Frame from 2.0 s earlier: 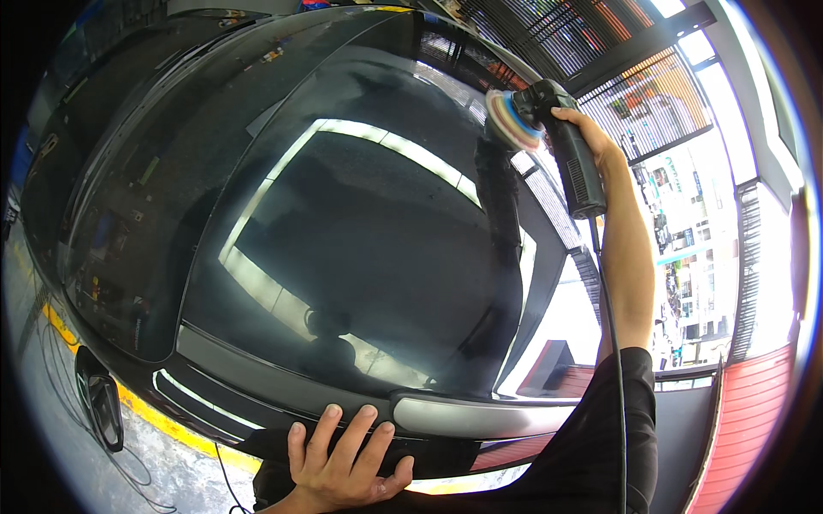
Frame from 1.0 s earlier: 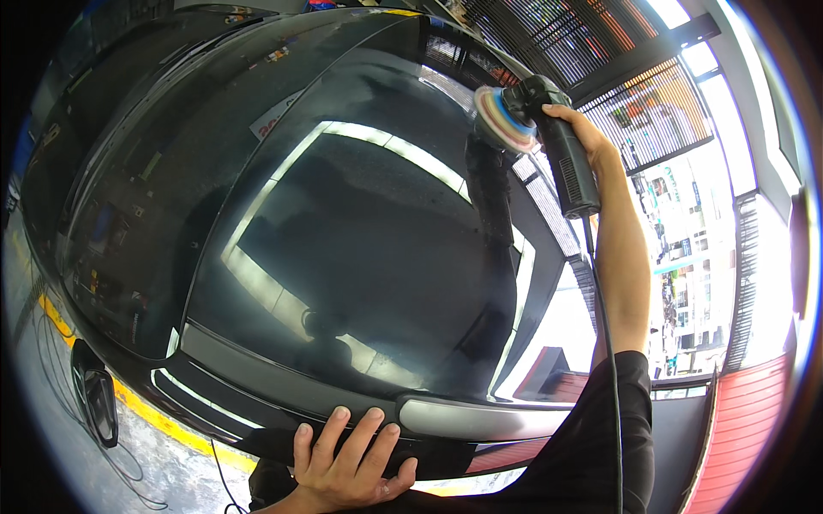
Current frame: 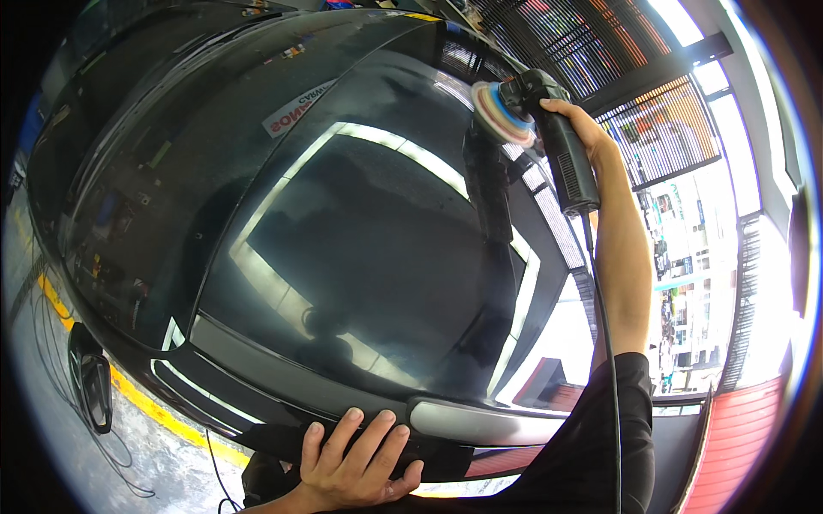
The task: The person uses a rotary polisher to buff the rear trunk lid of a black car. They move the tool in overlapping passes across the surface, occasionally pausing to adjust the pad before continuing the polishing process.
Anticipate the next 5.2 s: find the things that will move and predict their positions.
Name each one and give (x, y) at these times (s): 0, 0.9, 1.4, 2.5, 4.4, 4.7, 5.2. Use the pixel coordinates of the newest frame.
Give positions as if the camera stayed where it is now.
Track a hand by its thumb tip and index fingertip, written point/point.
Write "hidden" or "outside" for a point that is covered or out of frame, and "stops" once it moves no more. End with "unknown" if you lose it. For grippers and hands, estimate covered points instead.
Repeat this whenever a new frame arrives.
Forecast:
black corded rotary polisher: (544, 118) (529, 103) (520, 95) (459, 48) (477, 66) (486, 73) (514, 97)
left hand: (414, 463)/(397, 430) (418, 465)/(403, 434) (421, 469)/(405, 443) (425, 471)/(413, 442) (418, 471)/(407, 445) (416, 471)/(404, 444) (411, 470)/(399, 447)
right hand: (543, 100)/(540, 124) (523, 84)/(527, 110) (511, 73)/(517, 97) (439, 30)/(457, 55) (460, 44)/(471, 70) (472, 52)/(481, 78) (503, 76)/(508, 99)

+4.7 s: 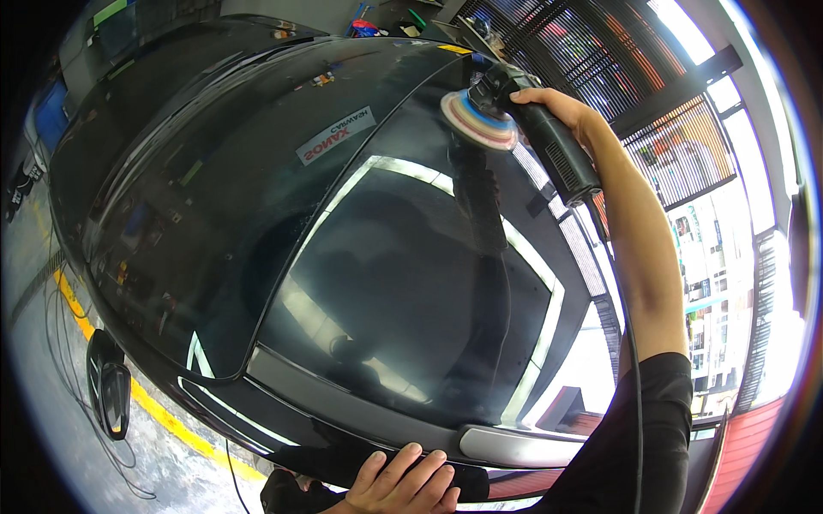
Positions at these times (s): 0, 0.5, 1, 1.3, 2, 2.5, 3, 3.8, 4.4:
black corded rotary polisher: (525, 116) (550, 139) (586, 182) (611, 224) (632, 278) (579, 188) (479, 108) (469, 118) (461, 135)
left hand: (456, 491)/(448, 467) (450, 491)/(441, 469) (444, 489)/(436, 467) (427, 487)/(413, 467) (440, 486)/(427, 463) (449, 488)/(435, 463) (460, 489)/(443, 463) (465, 493)/(444, 463) (467, 486)/(448, 456)
right hand: (514, 96)/(519, 119) (541, 119)/(543, 140) (582, 164)/(579, 184) (611, 207)/(605, 225) (634, 263)/(625, 277) (575, 171)/(570, 183) (454, 84)/(466, 101) (441, 97)/(453, 108) (432, 118)/(447, 129)

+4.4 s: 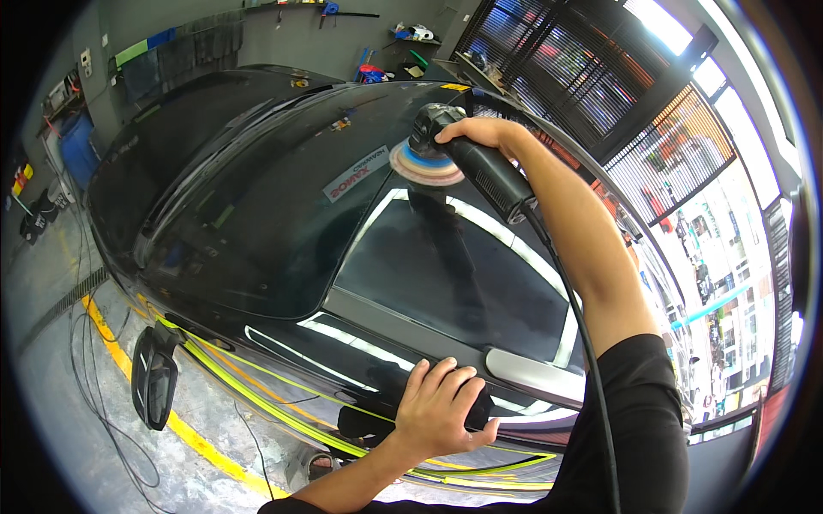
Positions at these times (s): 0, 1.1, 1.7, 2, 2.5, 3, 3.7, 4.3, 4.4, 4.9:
black corded rotary polisher: (460, 150) (574, 207) (638, 321) (603, 312) (511, 321) (597, 362) (637, 396) (668, 495) outside outside
left hand: (496, 414)/(476, 384) (476, 415)/(458, 389) (479, 409)/(465, 382) (464, 391)/(453, 366) (523, 332)/(538, 333) (597, 365)/(603, 386) (541, 444)/(571, 418) stops
right hand: (438, 140)/(451, 148) (570, 190)/(569, 203) (642, 303)/(636, 311) (594, 281)/(587, 283) (505, 265)/(536, 262) (616, 331)/(612, 312) (647, 386)/(647, 374) (660, 510)/(667, 488) outside outside

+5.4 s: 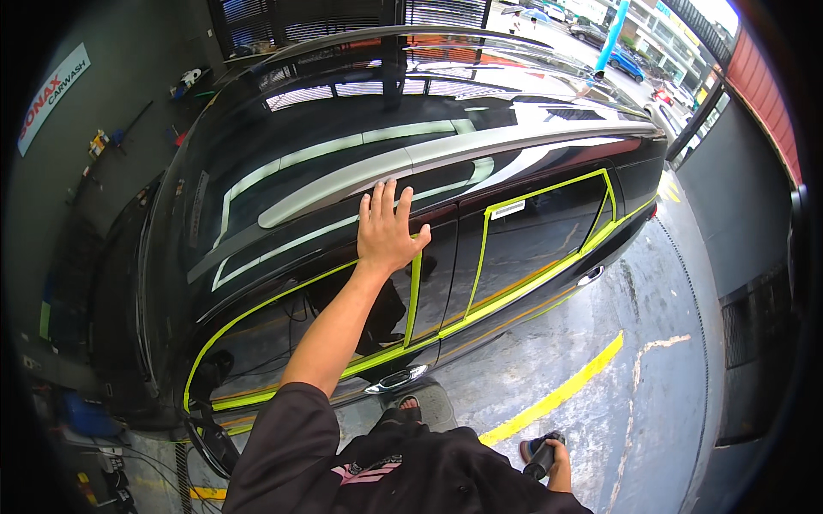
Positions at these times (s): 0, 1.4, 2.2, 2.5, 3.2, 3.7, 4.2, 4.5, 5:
black corded rotary polisher: (541, 457) (491, 432) (411, 446) (393, 473) (384, 499) (423, 419) (430, 407) stops
left hand: (423, 226)/(408, 188) (444, 501)/(456, 498) (392, 446)/(410, 436) (368, 472)/(393, 464) (372, 506)/(380, 489) (332, 504)/(334, 506) (324, 507)/(324, 507) (336, 511)/(336, 511) (334, 504)/(335, 504)
right hand: (547, 439)/(543, 443) (482, 438)/(499, 413) (428, 482)/(425, 471) outside/(462, 511) outside/(385, 500) (415, 431)/(430, 422) (422, 416)/(438, 407) stops

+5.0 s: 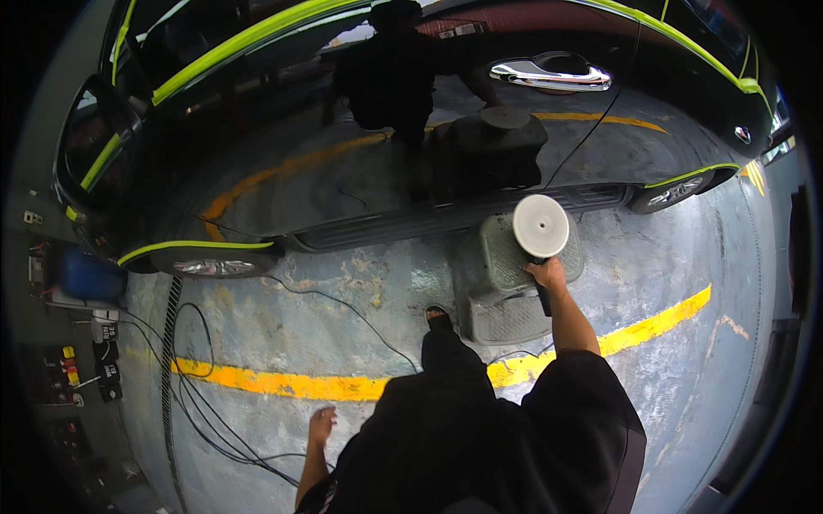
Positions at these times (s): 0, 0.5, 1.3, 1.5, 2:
left hand: (329, 407)/(332, 409) (335, 384)/(336, 384) (338, 384)/(340, 385) (343, 386)/(345, 387) (342, 380)/(344, 380)
right hand: (524, 267)/(547, 250) (522, 267)/(531, 248) stops

